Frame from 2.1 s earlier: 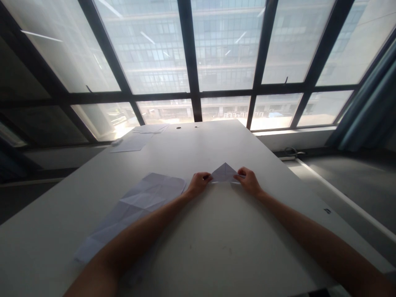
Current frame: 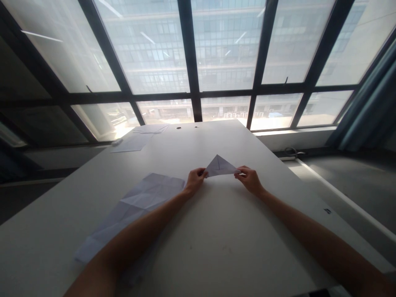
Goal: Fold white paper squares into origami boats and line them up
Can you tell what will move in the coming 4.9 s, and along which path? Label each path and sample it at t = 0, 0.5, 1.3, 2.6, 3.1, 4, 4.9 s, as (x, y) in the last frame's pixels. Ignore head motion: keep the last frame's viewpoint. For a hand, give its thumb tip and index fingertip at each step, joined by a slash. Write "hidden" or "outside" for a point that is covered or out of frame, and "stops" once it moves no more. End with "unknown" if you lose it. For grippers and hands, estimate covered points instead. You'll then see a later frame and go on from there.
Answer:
small folded white origami paper: (220, 167) (222, 168) (223, 170) (227, 183) (225, 184) (228, 183) (225, 180)
left hand: (209, 171)/(210, 172) (211, 173)/(212, 173) (211, 174)/(212, 172) (221, 194)/(228, 183) (221, 194)/(227, 180) unknown
right hand: (235, 174)/(234, 173) (241, 167)/(244, 165) (239, 170)/(238, 167) (235, 179)/(234, 180) (223, 189)/(225, 176) (239, 177)/(240, 169) (226, 188)/(225, 177)

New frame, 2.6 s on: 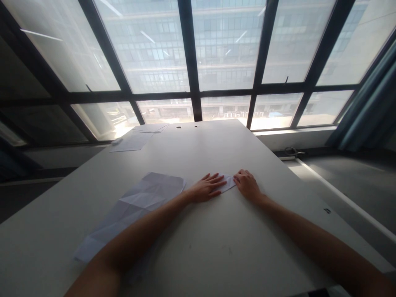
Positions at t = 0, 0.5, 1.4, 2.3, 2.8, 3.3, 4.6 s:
right hand: (235, 178)/(234, 180) (223, 189)/(225, 176) (239, 177)/(240, 169) (226, 188)/(225, 176) (233, 178)/(233, 171) (228, 187)/(225, 175) (226, 186)/(224, 175)

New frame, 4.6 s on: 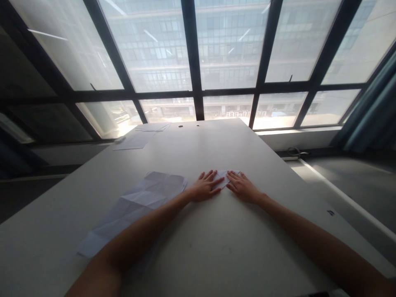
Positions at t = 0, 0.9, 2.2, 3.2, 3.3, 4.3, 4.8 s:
left hand: (221, 190)/(225, 178) (220, 186)/(218, 173) (220, 190)/(226, 179) (219, 183)/(220, 176) (219, 183)/(219, 175) (217, 180)/(221, 173) (214, 177)/(218, 167)
right hand: (227, 185)/(225, 175) (227, 186)/(224, 177) (228, 184)/(226, 174) (231, 182)/(230, 174) (230, 182)/(229, 174) (231, 178)/(232, 165) (232, 175)/(228, 166)

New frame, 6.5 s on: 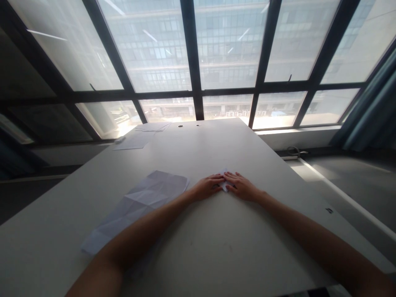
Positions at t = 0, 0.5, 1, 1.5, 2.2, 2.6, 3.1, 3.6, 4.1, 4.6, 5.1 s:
right hand: (228, 187)/(222, 175) (227, 189)/(222, 175) (228, 187)/(221, 178) (227, 186)/(221, 179) (227, 185)/(226, 174) (241, 176)/(238, 168) (231, 183)/(224, 175) (225, 191)/(223, 176) (231, 181)/(227, 173) (228, 187)/(224, 177) (227, 187)/(223, 174)

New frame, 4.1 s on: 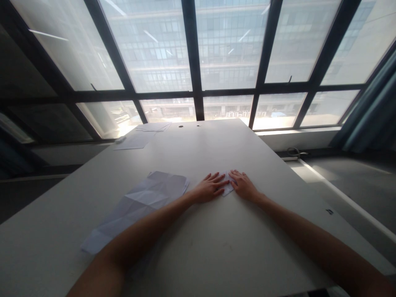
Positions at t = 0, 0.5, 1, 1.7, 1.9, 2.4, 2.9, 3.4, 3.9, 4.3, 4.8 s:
left hand: (224, 191)/(230, 181) (225, 190)/(227, 178) (225, 191)/(227, 177) (225, 193)/(227, 176) (226, 192)/(227, 176) (225, 191)/(228, 177) (223, 186)/(228, 179) (216, 180)/(222, 177) (220, 185)/(224, 183) (224, 195)/(229, 185) (221, 181)/(224, 179)

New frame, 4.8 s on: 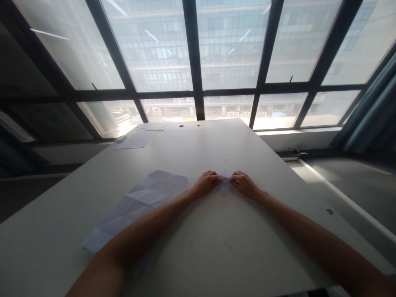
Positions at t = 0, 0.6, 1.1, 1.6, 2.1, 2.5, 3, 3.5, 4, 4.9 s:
left hand: (221, 181)/(224, 179) (216, 177)/(217, 173) (224, 190)/(228, 176) (225, 192)/(227, 176) (224, 189)/(225, 175) (224, 187)/(214, 174) (221, 183)/(222, 174) (222, 185)/(223, 175) (223, 185)/(222, 175) (226, 190)/(229, 182)
right hand: (232, 181)/(229, 183) (235, 179)/(231, 174) (228, 187)/(223, 175) (223, 192)/(221, 177) (226, 186)/(226, 174) (231, 182)/(236, 172) (231, 182)/(236, 171) (229, 184)/(227, 174) (228, 181)/(227, 184) (229, 185)/(229, 176)

